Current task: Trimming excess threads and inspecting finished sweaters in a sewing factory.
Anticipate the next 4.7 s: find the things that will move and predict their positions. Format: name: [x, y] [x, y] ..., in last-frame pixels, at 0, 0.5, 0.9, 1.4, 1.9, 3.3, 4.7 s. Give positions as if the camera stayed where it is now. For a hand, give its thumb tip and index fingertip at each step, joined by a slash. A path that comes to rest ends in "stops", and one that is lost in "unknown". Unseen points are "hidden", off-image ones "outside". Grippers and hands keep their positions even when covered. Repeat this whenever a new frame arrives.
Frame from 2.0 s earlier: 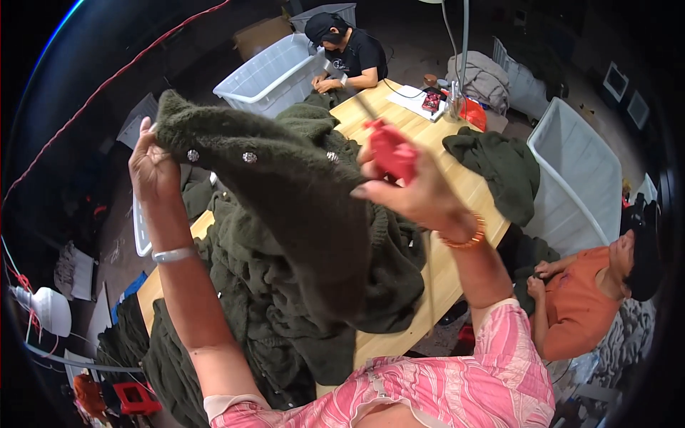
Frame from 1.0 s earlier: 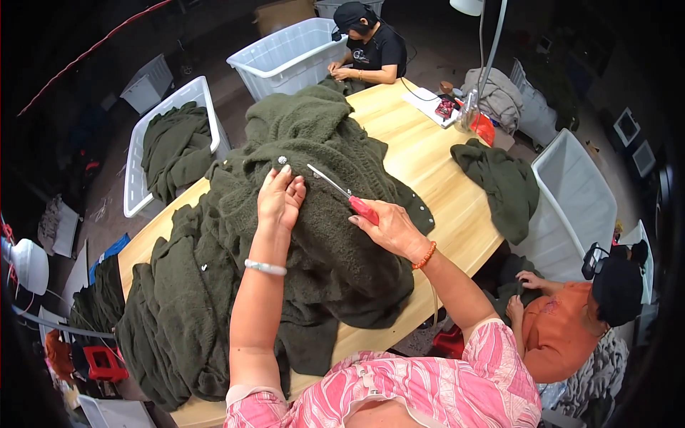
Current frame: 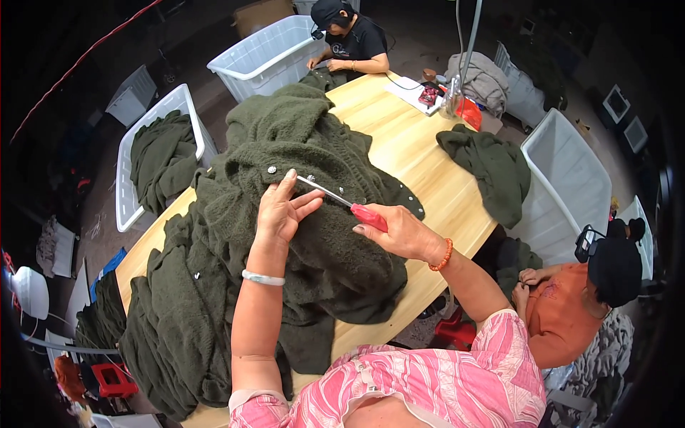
red-handled thread trimming tool: [351, 207] [351, 213] [368, 217] [381, 221] [370, 234] [383, 228] [382, 256]
dark green buttoned sweater: [323, 238] [332, 241] [324, 240] [343, 246] [334, 248] [338, 233] [346, 221]
left hand: [292, 173]/[295, 176] [286, 181]/[289, 181] [227, 188]/[237, 182] [302, 197]/[305, 197] [280, 208]/[292, 201] [343, 212]/[327, 198] [318, 222]/[326, 213]
right hand: [359, 231]/[359, 215] [362, 237]/[369, 225] [375, 242]/[375, 224] [385, 244]/[386, 228] [379, 260]/[381, 243] [389, 250]/[389, 239] [392, 281]/[399, 275]

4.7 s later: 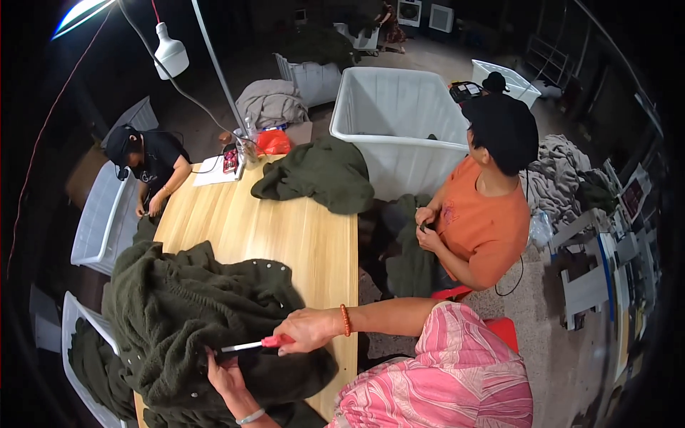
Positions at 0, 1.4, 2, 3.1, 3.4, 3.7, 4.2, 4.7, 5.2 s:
red-handled thread trimming tool: [261, 343] [268, 301] [269, 303] [244, 333] [231, 353] [257, 391] [327, 401] [273, 357] [266, 370]
dark green buttoned sweater: [219, 337] [192, 367] [194, 391] [194, 391] [194, 391] [194, 391] [208, 388] [221, 398] [222, 401]
left hand: [207, 351]/[207, 339] outside [222, 377]/[184, 367] [223, 389]/[186, 395] [245, 376]/[225, 372] [203, 407]/[187, 403] [197, 381]/[177, 378] outside outside
right hand: [284, 355]/[290, 343] [283, 314]/[279, 304] [283, 317]/[280, 307] [259, 344]/[252, 334] [251, 370]/[237, 350] [280, 395]/[260, 386] [350, 393]/[333, 395] [295, 366]/[279, 356] [284, 372]/[263, 365]

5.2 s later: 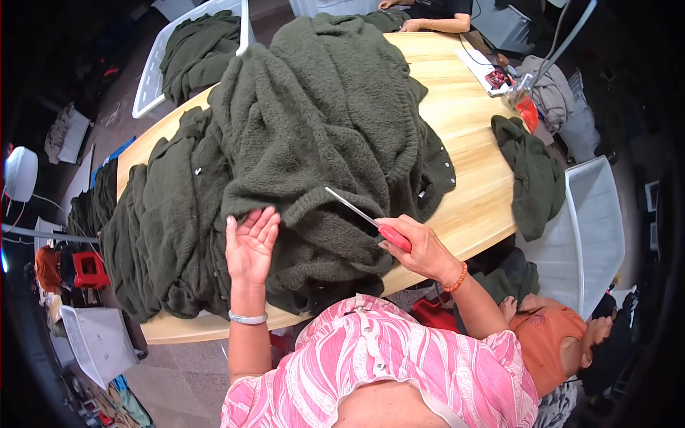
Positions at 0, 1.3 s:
red-handled thread trimming tool: [378, 226] [358, 252]
left hand: [227, 218]/[254, 213] [271, 223]/[271, 225]
right hand: [386, 246]/[383, 221] [368, 272]/[365, 251]

